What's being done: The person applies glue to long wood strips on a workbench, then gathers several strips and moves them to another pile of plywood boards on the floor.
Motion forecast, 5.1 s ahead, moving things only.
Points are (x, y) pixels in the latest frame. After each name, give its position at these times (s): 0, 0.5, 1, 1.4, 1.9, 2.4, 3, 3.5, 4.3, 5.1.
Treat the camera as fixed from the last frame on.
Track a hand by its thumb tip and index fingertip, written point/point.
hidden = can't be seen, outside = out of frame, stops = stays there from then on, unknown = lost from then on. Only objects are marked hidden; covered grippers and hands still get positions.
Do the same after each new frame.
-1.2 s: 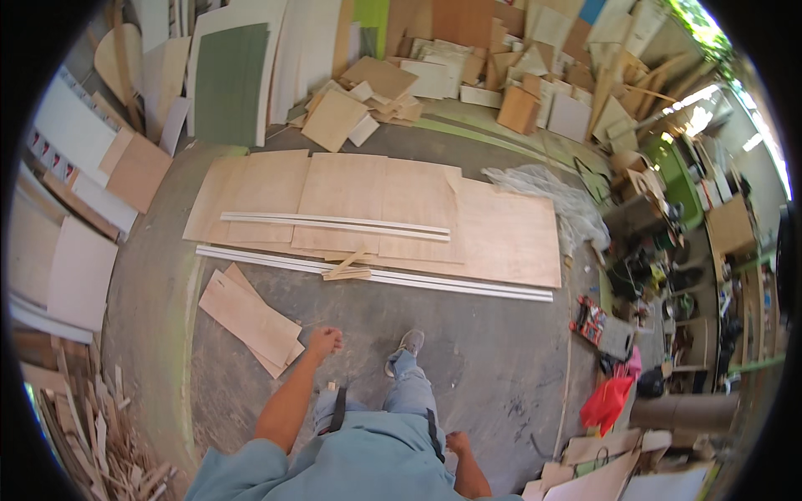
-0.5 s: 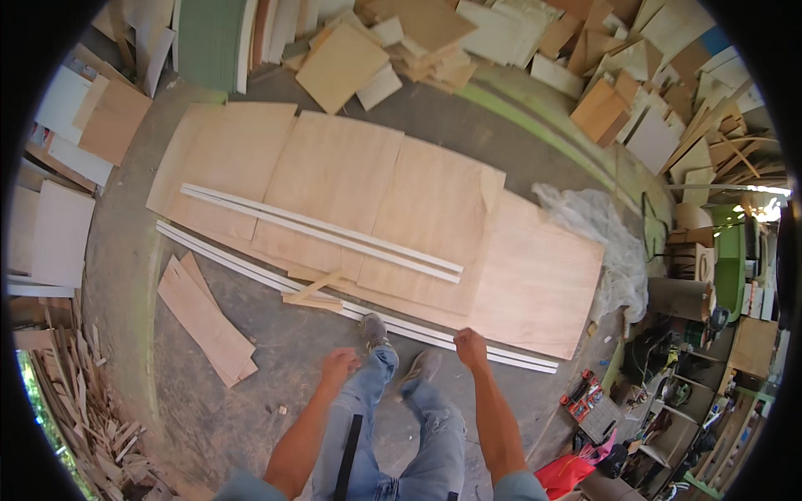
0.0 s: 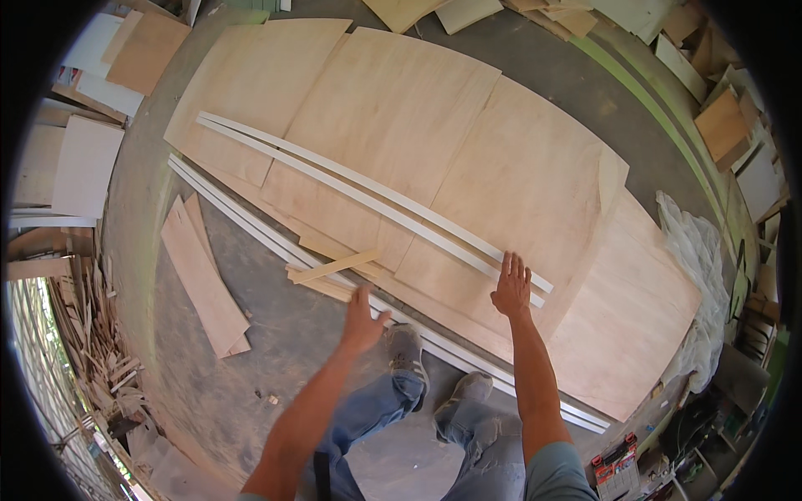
long white wood strips: (373, 197) (372, 257) (391, 308) (357, 264) (380, 262) (362, 260) (342, 240) (342, 244) (203, 461) outside
plywood sheets: (508, 200) (508, 200) (508, 200) (508, 200) (503, 220) (491, 221) (451, 183) (443, 191) (378, 444) (114, 464)
short wood slat: (336, 266) (317, 279) (326, 287) (326, 287) (326, 287) (326, 287) (326, 287) (326, 287) hidden hidden
left hand: (388, 312)/(371, 286) (365, 294)/(352, 288) (400, 294)/(398, 298) (401, 267)/(395, 272) (411, 265)/(403, 273) (382, 260)/(377, 257) (357, 230)/(355, 234) (367, 240)/(367, 239) (353, 464)/(345, 447) outside
right hand: (498, 291)/(509, 257) (469, 351)/(478, 330) (500, 384)/(505, 362) (509, 342)/(540, 311) (517, 349)/(567, 319) (510, 358)/(547, 335) (494, 320)/(535, 297) (493, 330)/(535, 305) outside/(594, 463) outside

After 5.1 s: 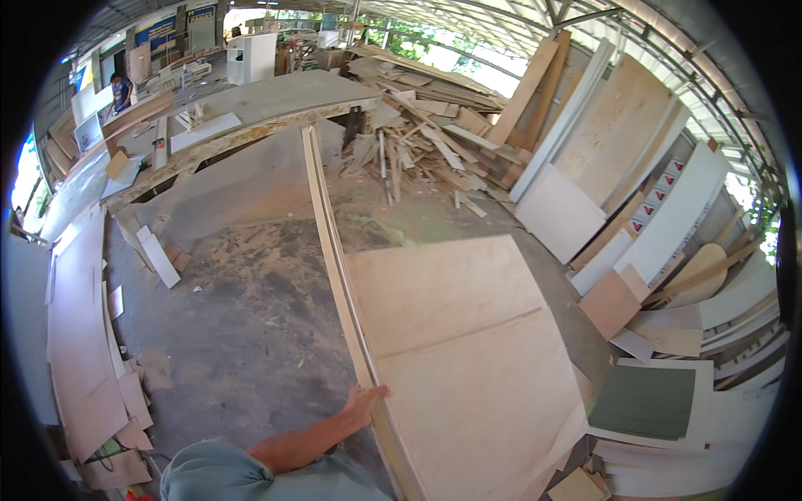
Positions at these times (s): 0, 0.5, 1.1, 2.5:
long white wood strips: (347, 313) (320, 226) (309, 156) (277, 104)
plywood sheets: (461, 363) (418, 241) (380, 165) (324, 104)
left hand: (389, 393)/(381, 389) (360, 263)/(356, 264) (342, 169)/(338, 172) (286, 112)/(284, 118)
right hand: outside (432, 376)/(459, 378) (408, 249)/(427, 250) (324, 126)/(338, 128)

